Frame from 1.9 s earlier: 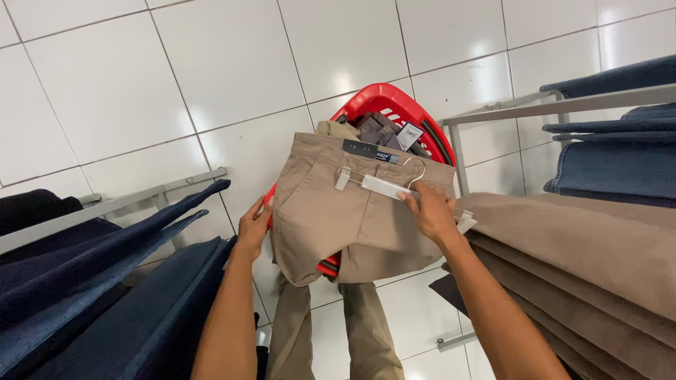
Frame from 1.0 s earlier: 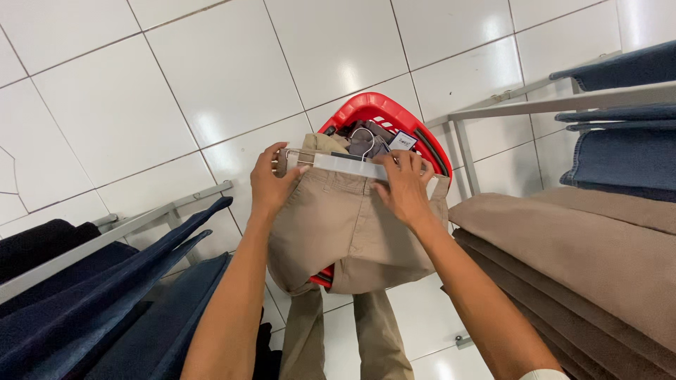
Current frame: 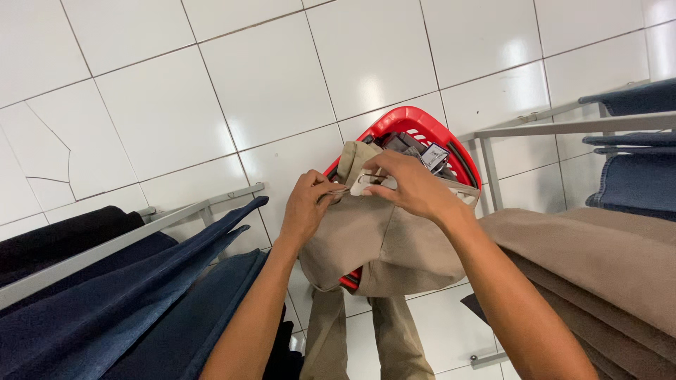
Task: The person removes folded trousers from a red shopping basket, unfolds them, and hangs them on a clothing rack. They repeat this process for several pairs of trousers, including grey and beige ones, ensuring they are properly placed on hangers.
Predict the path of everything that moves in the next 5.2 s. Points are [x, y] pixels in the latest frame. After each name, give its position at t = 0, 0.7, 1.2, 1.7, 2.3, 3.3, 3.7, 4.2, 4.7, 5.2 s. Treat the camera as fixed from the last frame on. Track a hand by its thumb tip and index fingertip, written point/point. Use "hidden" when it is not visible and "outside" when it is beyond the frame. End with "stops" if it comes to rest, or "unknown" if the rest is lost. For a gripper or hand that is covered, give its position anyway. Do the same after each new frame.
beige trousers: [382, 237] [382, 241] [382, 240] [386, 233] [386, 234] [387, 240] [393, 241] [397, 240] stops
white clip hanger: [428, 179] [416, 182] [411, 182] [406, 173] [405, 166] [392, 180] [398, 180] stops
left hand: [334, 195]/[343, 189] [336, 205]/[343, 204] [338, 202]/[344, 193] [356, 192]/[350, 176] [374, 166]/[355, 169] [358, 176]/[340, 181] [364, 179]/[352, 173] [481, 183]/[479, 171] [484, 194]/[480, 180] [481, 175]/[482, 170]
right hand: [371, 190]/[366, 171] [367, 211]/[364, 199] [361, 210]/[355, 192] [443, 196]/[453, 184] [460, 195]/[462, 190] [470, 195]/[462, 191] [464, 194]/[461, 189] [466, 197]/[467, 189] [475, 208]/[472, 201] [478, 207]/[473, 203]

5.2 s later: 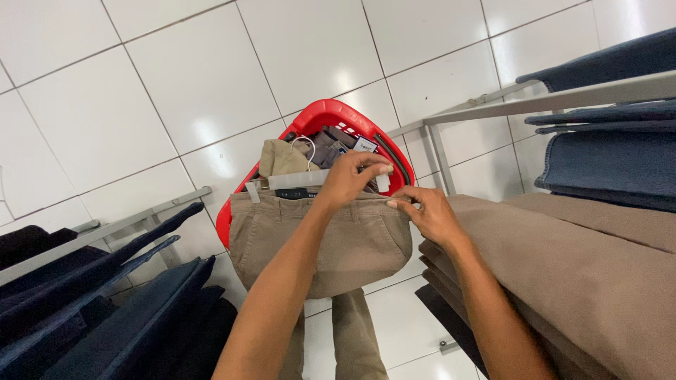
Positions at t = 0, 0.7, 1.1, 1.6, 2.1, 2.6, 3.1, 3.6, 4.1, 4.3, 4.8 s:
beige trousers: [327, 243] [332, 243] [335, 243] [326, 239] [319, 252] [306, 337] outside outside outside outside outside
white clip hanger: [306, 179] [315, 185] [315, 184] [319, 181] [315, 197] [318, 307] outside outside outside outside outside
left hand: [388, 168]/[392, 163] [397, 182]/[397, 178] [393, 186]/[394, 172] [271, 195]/[248, 173] [265, 221]/[253, 185] [244, 332]/[240, 312] outside outside outside outside outside
right hand: [392, 202]/[389, 198] [399, 197]/[396, 195] [399, 191]/[396, 188] [379, 186]/[385, 174] [386, 213]/[388, 194] [406, 316]/[390, 287] outside outside outside outside outside

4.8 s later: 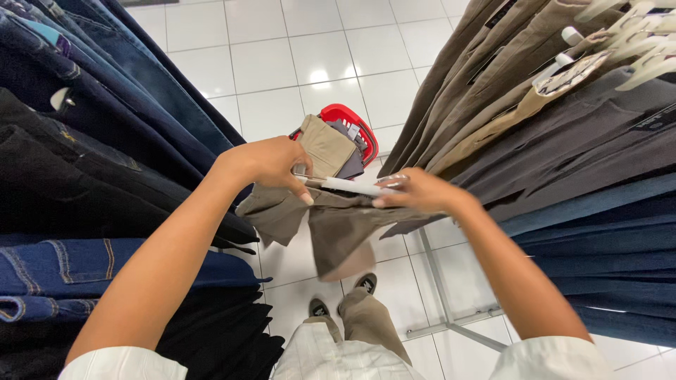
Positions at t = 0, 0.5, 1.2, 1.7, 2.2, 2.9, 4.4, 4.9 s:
beige trousers: [333, 222] [339, 240] [409, 223] [395, 199] [487, 223] [610, 189] outside [586, 173]
white clip hanger: [351, 187] [333, 212] [378, 165] [396, 159] [532, 209] outside outside outside
left hand: [309, 203]/[305, 178] [307, 183]/[304, 135] [360, 167]/[362, 153] [379, 161]/[380, 149] [503, 224]/[489, 217] outside outside outside
right hand: [381, 202]/[376, 187] [363, 212]/[367, 209] [397, 178]/[396, 174] [413, 172]/[409, 163] [531, 210]/[535, 190] [566, 225]/[570, 202] unknown

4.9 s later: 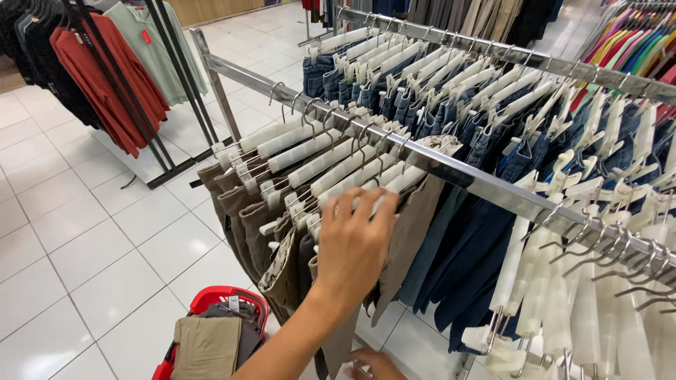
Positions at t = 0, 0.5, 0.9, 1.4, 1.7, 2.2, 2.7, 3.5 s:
beige trousers: [391, 248] [363, 267] [358, 272] [344, 273] [359, 260] [353, 267] [355, 300] [353, 291]
left hand: [391, 212]/[392, 195] [336, 328]/[301, 318] [306, 331]/[307, 348] [301, 337]/[284, 324] [329, 331]/[334, 323] [325, 339]/[322, 352] [323, 344]/[323, 356] [324, 353]/[326, 360]
right hand: [346, 372]/[341, 360] [374, 278]/[366, 269] [370, 297]/[364, 296] [350, 305]/[344, 290] [355, 306]/[355, 312] [370, 309]/[374, 320] [365, 322]/[372, 336] [366, 333]/[378, 347]

